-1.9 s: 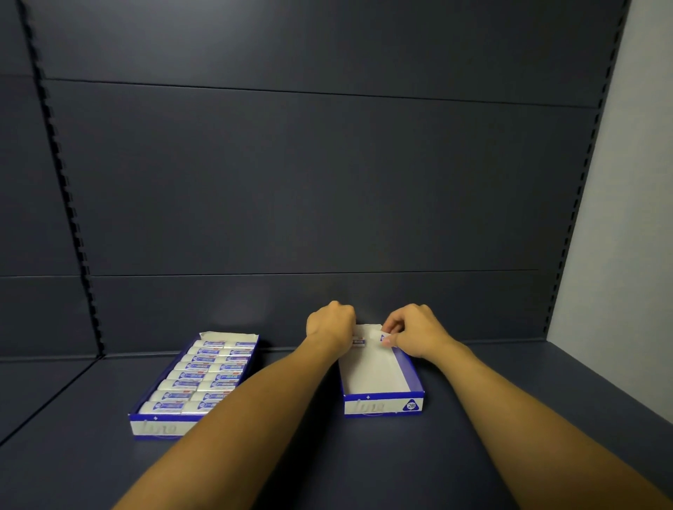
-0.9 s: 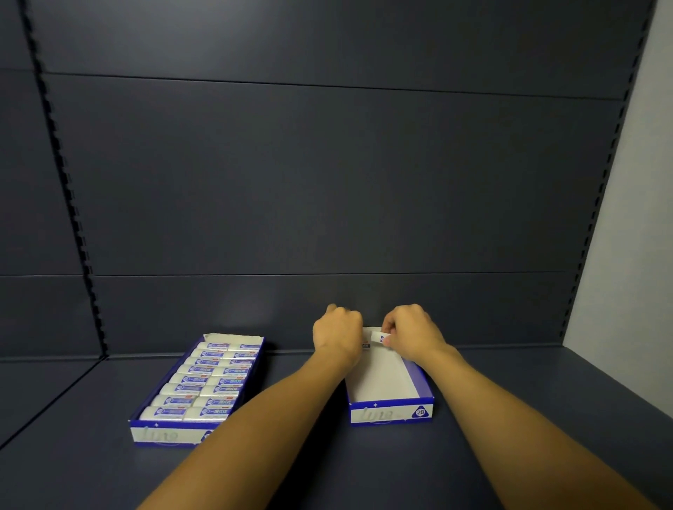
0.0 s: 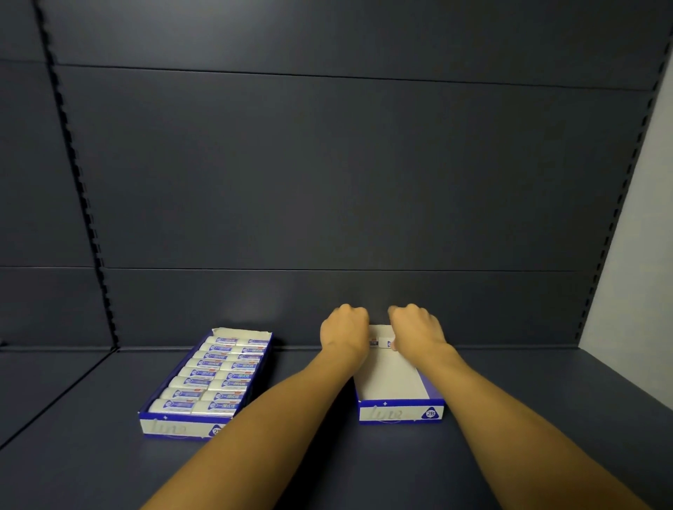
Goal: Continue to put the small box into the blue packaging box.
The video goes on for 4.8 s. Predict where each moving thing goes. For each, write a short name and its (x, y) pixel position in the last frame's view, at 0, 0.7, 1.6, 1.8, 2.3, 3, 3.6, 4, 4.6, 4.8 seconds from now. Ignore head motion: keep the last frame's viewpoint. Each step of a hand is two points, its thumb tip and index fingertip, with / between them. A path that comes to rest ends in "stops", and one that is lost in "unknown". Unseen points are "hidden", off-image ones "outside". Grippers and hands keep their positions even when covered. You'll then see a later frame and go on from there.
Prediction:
mostly empty blue packaging box: (395, 379) (395, 379) (281, 336) (201, 337) (106, 370) (174, 384) (248, 374) (239, 372) (242, 371) (250, 369)
full blue packaging box: (210, 382) (210, 382) (210, 382) (210, 382) (210, 382) (210, 382) (210, 382) (303, 391) (298, 409) (237, 448)
small white box: (374, 343) (367, 344) (273, 304) (200, 304) (112, 333) (164, 353) (229, 345) (217, 344) (219, 344) (224, 345)
small white box: (389, 343) (395, 345) (305, 303) (233, 304) (145, 337) (191, 355) (257, 347) (245, 344) (247, 344) (252, 345)
left hand: (350, 330)/(353, 327) (338, 328)/(334, 340) (252, 293)/(251, 309) (181, 294)/(177, 314) (83, 324)/(86, 338) (138, 346)/(140, 368) (208, 341)/(207, 353) (194, 340)/(193, 356) (192, 342)/(190, 358) (199, 340)/(203, 355)
right hand: (398, 337)/(397, 320) (418, 336)/(424, 347) (319, 303)/(323, 308) (244, 308)/(249, 313) (150, 344)/(162, 343) (194, 364)/(210, 350) (265, 357)/(278, 351) (278, 333)/(293, 337) (286, 335)/(296, 343) (266, 346)/(269, 359)

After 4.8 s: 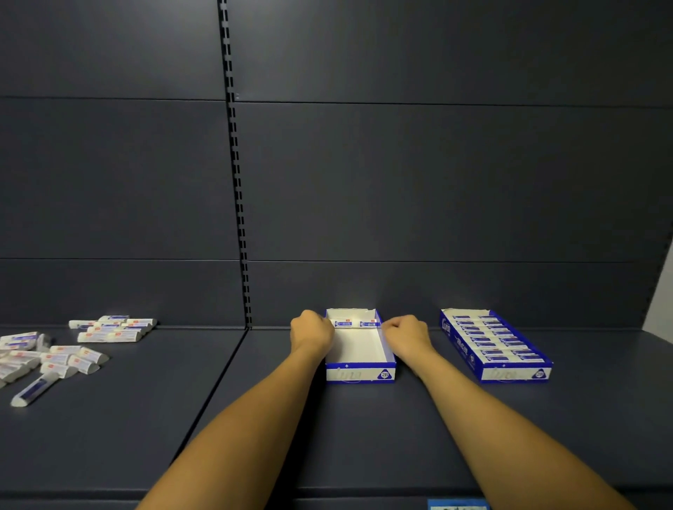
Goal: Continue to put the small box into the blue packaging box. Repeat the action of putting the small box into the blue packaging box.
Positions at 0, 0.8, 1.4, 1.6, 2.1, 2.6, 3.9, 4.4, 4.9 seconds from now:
small white box: (19, 338) (19, 338) (19, 338) (19, 338) (19, 338) (19, 338) outside outside (64, 309)
small white box: (82, 324) (82, 324) (82, 324) (82, 324) (82, 324) (82, 324) (76, 324) (64, 301) (111, 316)
left hand: (323, 320)/(324, 333) (200, 333)/(205, 343) (9, 383)/(23, 387) outside outside outside outside outside (61, 312)/(69, 309)
right hand: (386, 323)/(385, 335) (328, 317)/(331, 310) (179, 357)/(188, 348) (121, 358)/(135, 351) (86, 350)/(83, 345) (111, 310)/(102, 307) (71, 326)/(80, 320) (63, 302)/(68, 298) (104, 320)/(112, 315)

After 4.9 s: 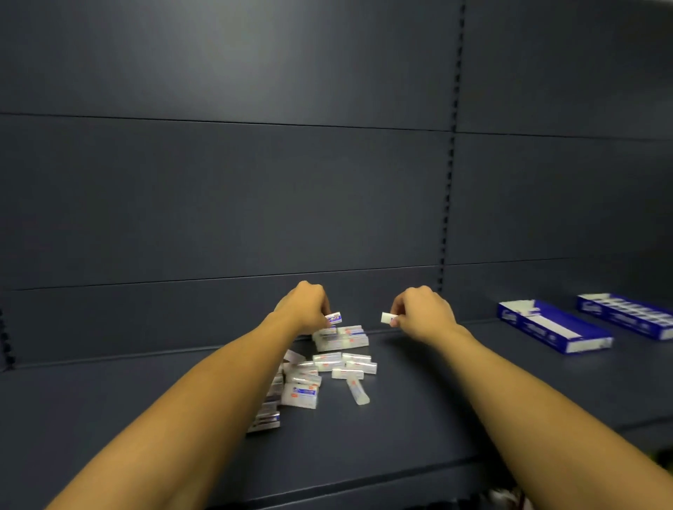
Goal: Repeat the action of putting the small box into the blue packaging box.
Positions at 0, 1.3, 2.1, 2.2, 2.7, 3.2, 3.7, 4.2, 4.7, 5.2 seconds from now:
small white box: (333, 318) (534, 318) (524, 296) (524, 297) (519, 308) (516, 319) stops
small white box: (389, 319) (641, 337) (569, 302) (565, 301) (543, 303) (536, 308) (538, 310) (534, 316) stops
left hand: (325, 322)/(324, 319) (535, 322)/(525, 318) (523, 297)/(519, 295) (524, 299)/(519, 296) (517, 309)/(516, 307) (512, 318)/(511, 313) (507, 315)/(502, 312) stops
right hand: (393, 322)/(394, 317) (641, 339)/(638, 331) (571, 302)/(567, 299) (566, 301)/(563, 297) (538, 306)/(540, 303) (533, 307)/(532, 305) (535, 310)/(536, 309) (533, 313)/(529, 310) stops

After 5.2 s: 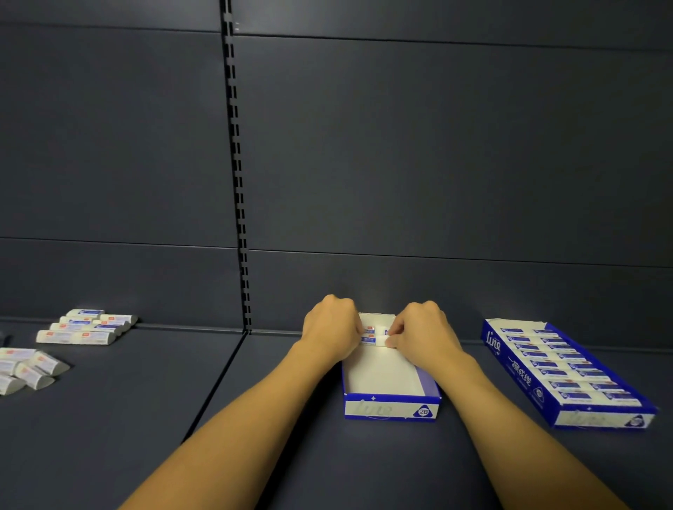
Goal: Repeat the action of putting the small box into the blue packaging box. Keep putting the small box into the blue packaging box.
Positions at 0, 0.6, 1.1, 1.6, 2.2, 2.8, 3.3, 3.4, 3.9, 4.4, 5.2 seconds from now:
small white box: hidden hidden hidden hidden hidden hidden hidden hidden (81, 322) (81, 322) (67, 326)
left hand: (359, 328)/(353, 325) (343, 316)/(350, 317) (222, 328)/(218, 328) (76, 354)/(78, 346) outside outside (13, 316)/(41, 317) (26, 311)/(49, 313) (66, 313)/(75, 314) (72, 320)/(79, 320) (49, 323)/(62, 321)
right hand: (385, 336)/(392, 328) (404, 323)/(401, 318) (355, 321)/(351, 307) (251, 347)/(251, 342) (69, 429)/(77, 418) (95, 329)/(93, 316) (121, 313)/(116, 310) (121, 315)/(115, 313) (122, 309)/(116, 309) (111, 324)/(101, 329) (111, 341)/(107, 335)

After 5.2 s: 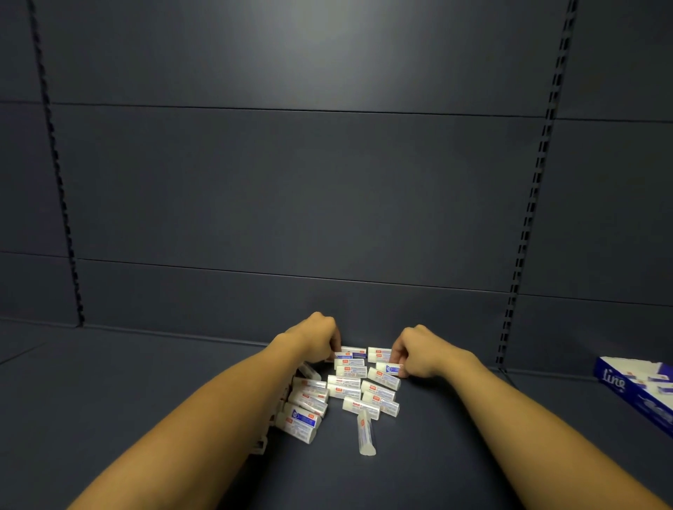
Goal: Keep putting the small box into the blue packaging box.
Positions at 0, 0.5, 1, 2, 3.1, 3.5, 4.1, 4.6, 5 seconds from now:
small white box: (348, 356) (346, 356) (350, 328) (568, 389) outside outside outside outside outside
small white box: (388, 368) (388, 368) (425, 351) outside outside outside outside outside outside
left hand: (328, 353)/(334, 352) (331, 359)/(333, 352) (342, 331)/(343, 324) (533, 383)/(528, 373) (648, 350)/(641, 342) (649, 353)/(645, 349) (630, 374)/(627, 370) (625, 376)/(624, 375) (621, 380)/(617, 371)
right hand: (403, 373)/(395, 367) (399, 374)/(398, 370) (441, 353)/(435, 348) outside outside outside outside/(668, 368) outside/(661, 363) outside/(659, 374)

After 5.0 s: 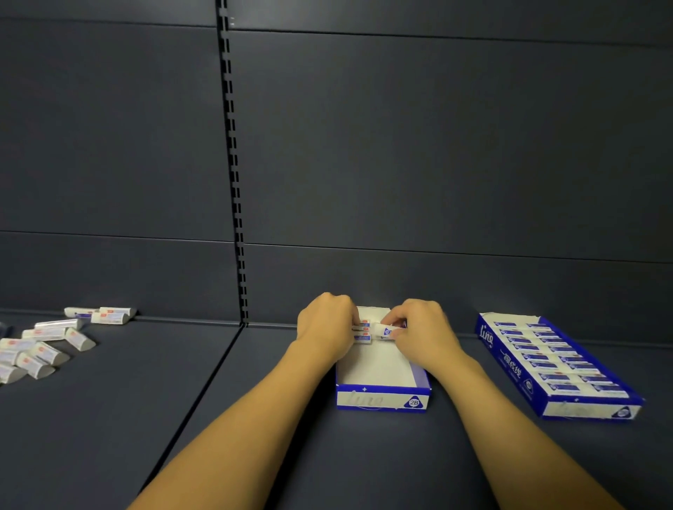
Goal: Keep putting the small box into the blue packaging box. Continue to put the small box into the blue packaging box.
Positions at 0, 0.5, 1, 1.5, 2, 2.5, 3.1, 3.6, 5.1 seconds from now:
small white box: (362, 339) (363, 340) (362, 339) (362, 339) (364, 341) hidden hidden (300, 388) hidden
small white box: (385, 331) (383, 340) (380, 341) (383, 341) (382, 341) (382, 351) (382, 351) (382, 351) hidden
left hand: (350, 328)/(353, 319) (351, 326)/(349, 320) (357, 327)/(350, 317) (354, 326)/(351, 317) (351, 326)/(350, 318) (281, 300)/(290, 280) (49, 316)/(85, 295) outside outside
right hand: (393, 329)/(385, 320) (388, 336)/(388, 327) (377, 336)/(390, 326) (389, 339)/(387, 329) (390, 334)/(391, 324) (342, 311)/(339, 289) (242, 322)/(239, 311) (33, 347)/(51, 333) (16, 285)/(20, 278)

